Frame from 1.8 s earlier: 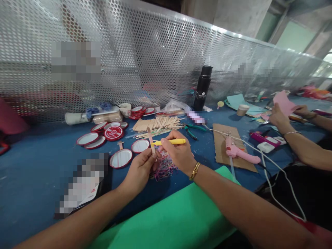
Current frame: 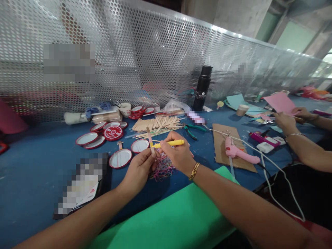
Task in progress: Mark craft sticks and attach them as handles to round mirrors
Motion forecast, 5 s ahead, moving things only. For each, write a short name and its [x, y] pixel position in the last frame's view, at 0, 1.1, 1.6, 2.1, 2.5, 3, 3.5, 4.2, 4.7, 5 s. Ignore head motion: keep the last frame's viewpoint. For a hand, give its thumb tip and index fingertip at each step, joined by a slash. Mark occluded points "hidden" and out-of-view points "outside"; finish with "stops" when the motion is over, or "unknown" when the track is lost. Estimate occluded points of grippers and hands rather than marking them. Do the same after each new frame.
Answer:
right hand: [161, 141]/[166, 148] [162, 141]/[167, 147] [162, 141]/[168, 148] [163, 141]/[168, 147] [162, 141]/[167, 148] [161, 141]/[166, 147] [163, 141]/[168, 147] [162, 140]/[167, 147] [165, 137]/[165, 139] [163, 139]/[167, 142]

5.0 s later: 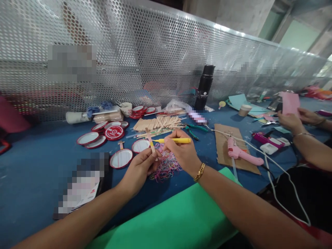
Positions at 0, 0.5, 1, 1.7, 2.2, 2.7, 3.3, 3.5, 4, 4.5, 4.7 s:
left hand: [162, 153]/[161, 159] [163, 153]/[161, 162] stops

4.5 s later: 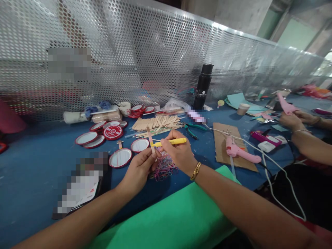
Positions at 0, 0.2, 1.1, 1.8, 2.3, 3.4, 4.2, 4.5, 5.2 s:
right hand: [162, 139]/[168, 146] [163, 139]/[168, 146] [162, 139]/[167, 146] [162, 138]/[168, 143] [162, 138]/[167, 144] [163, 138]/[167, 143] [163, 135]/[163, 137] [155, 149]/[157, 140] [170, 133]/[162, 136]

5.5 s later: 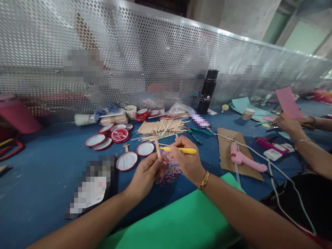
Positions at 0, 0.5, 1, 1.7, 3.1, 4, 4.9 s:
right hand: [171, 147]/[174, 152] [169, 148]/[173, 155] [171, 147]/[174, 154] [170, 148]/[173, 156] [170, 148]/[174, 154] [169, 144]/[166, 142] [162, 155]/[165, 145]

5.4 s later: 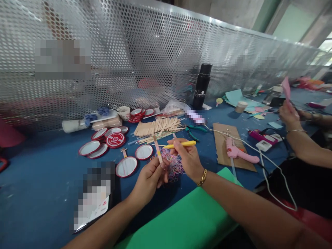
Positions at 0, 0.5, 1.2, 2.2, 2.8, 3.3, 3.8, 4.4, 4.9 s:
yellow marker: [180, 145] [177, 150] stops
right hand: [174, 141]/[169, 145] [171, 147]/[170, 151] [169, 150]/[173, 156] [168, 149]/[171, 156] stops

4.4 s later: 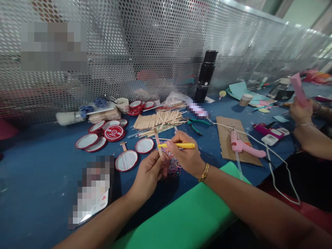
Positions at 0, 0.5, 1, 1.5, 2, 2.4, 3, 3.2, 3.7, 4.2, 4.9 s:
wooden craft stick: [158, 142] [156, 142] [157, 142] [157, 142] [157, 142] [157, 142] [157, 143] [157, 142] [157, 142] [157, 142] [148, 140]
yellow marker: [177, 145] [178, 144] [178, 146] [179, 145] [177, 146] [177, 147] [179, 145] [178, 145] [177, 146] [180, 143] [208, 143]
left hand: [170, 154]/[166, 164] [170, 154]/[166, 164] [170, 154]/[166, 164] [170, 154]/[166, 164] [170, 154]/[166, 164] [170, 154]/[166, 164] [170, 154]/[166, 163] [169, 154]/[166, 164] [170, 154]/[166, 165] [169, 154]/[166, 163] [162, 150]/[164, 157]
right hand: [169, 142]/[173, 150] [169, 141]/[174, 150] [169, 142]/[174, 150] [170, 142]/[175, 150] [169, 142]/[174, 150] [169, 143]/[174, 151] [170, 142]/[176, 150] [169, 143]/[175, 151] [169, 143]/[174, 150] [171, 140]/[177, 149] [206, 144]/[202, 142]

